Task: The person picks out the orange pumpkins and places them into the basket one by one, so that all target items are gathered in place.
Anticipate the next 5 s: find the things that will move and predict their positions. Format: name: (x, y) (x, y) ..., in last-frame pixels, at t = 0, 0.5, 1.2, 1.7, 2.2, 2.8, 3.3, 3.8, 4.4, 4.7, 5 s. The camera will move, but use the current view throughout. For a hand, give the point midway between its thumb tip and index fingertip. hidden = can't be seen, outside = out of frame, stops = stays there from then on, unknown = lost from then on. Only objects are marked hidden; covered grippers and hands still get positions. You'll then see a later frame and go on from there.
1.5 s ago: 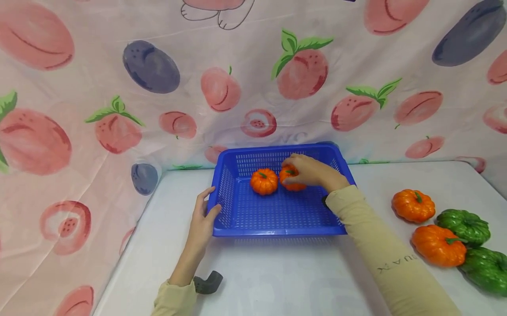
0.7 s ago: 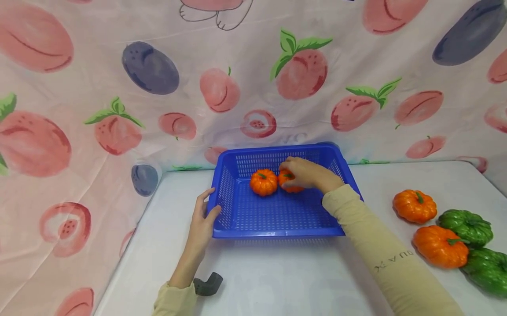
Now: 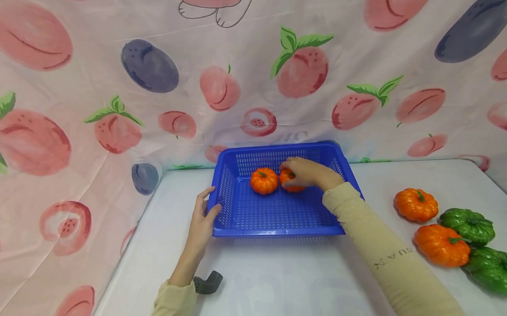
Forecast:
right hand: (282, 178) (283, 177) (291, 174) (303, 176) (309, 175) (321, 174) (333, 178) (343, 179) (350, 181) (357, 179) (363, 180)

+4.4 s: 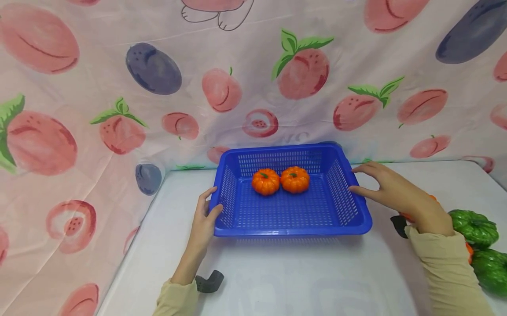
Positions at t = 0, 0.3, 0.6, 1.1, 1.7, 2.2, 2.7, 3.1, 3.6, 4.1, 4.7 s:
orange pumpkin: (418, 207) (418, 207) (418, 207) (418, 207) (418, 207) (418, 207) (417, 205) (415, 205) (414, 204) (413, 204) (402, 197)
right hand: (351, 181) (358, 180) (364, 181) (372, 187) (378, 189) (388, 189) (397, 196) (404, 199) (405, 198) (403, 197) (391, 191)

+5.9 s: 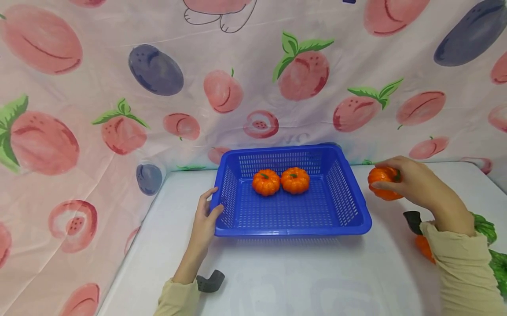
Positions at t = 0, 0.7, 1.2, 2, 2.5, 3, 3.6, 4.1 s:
orange pumpkin: (387, 183) (372, 175) (358, 173) (339, 172) (325, 175) (309, 180) (295, 189) (286, 197)
right hand: (375, 177) (358, 170) (346, 168) (328, 170) (313, 175) (299, 180) (284, 191) (275, 199)

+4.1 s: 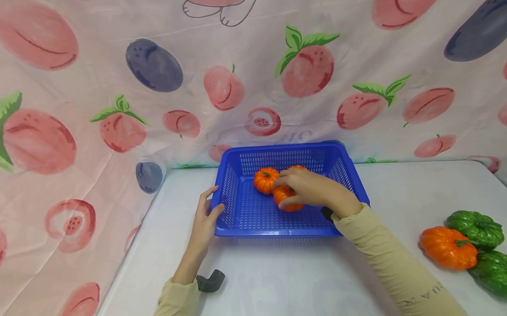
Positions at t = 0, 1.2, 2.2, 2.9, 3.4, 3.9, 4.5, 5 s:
right hand: (277, 199) (271, 205) (270, 204) (272, 203) (277, 197) (289, 194) (303, 192) (314, 193)

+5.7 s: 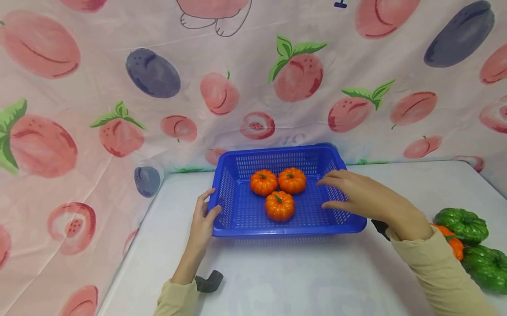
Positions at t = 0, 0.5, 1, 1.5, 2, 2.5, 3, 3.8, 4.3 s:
right hand: (320, 197) (332, 198) (343, 202) (351, 205) (358, 207) (370, 210) (376, 218) (389, 233) (397, 239)

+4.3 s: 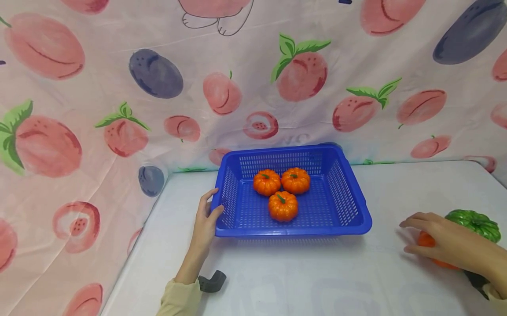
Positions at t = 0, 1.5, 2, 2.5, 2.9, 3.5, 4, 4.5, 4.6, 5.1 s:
orange pumpkin: (442, 248) (439, 248) (430, 239) (417, 227) (406, 219) (395, 212) (387, 207) (373, 201) (371, 201) (362, 198)
right hand: (403, 241) (414, 245) (411, 236) (399, 227) (389, 219) (378, 213) (368, 208) (357, 204) (355, 203) (346, 199)

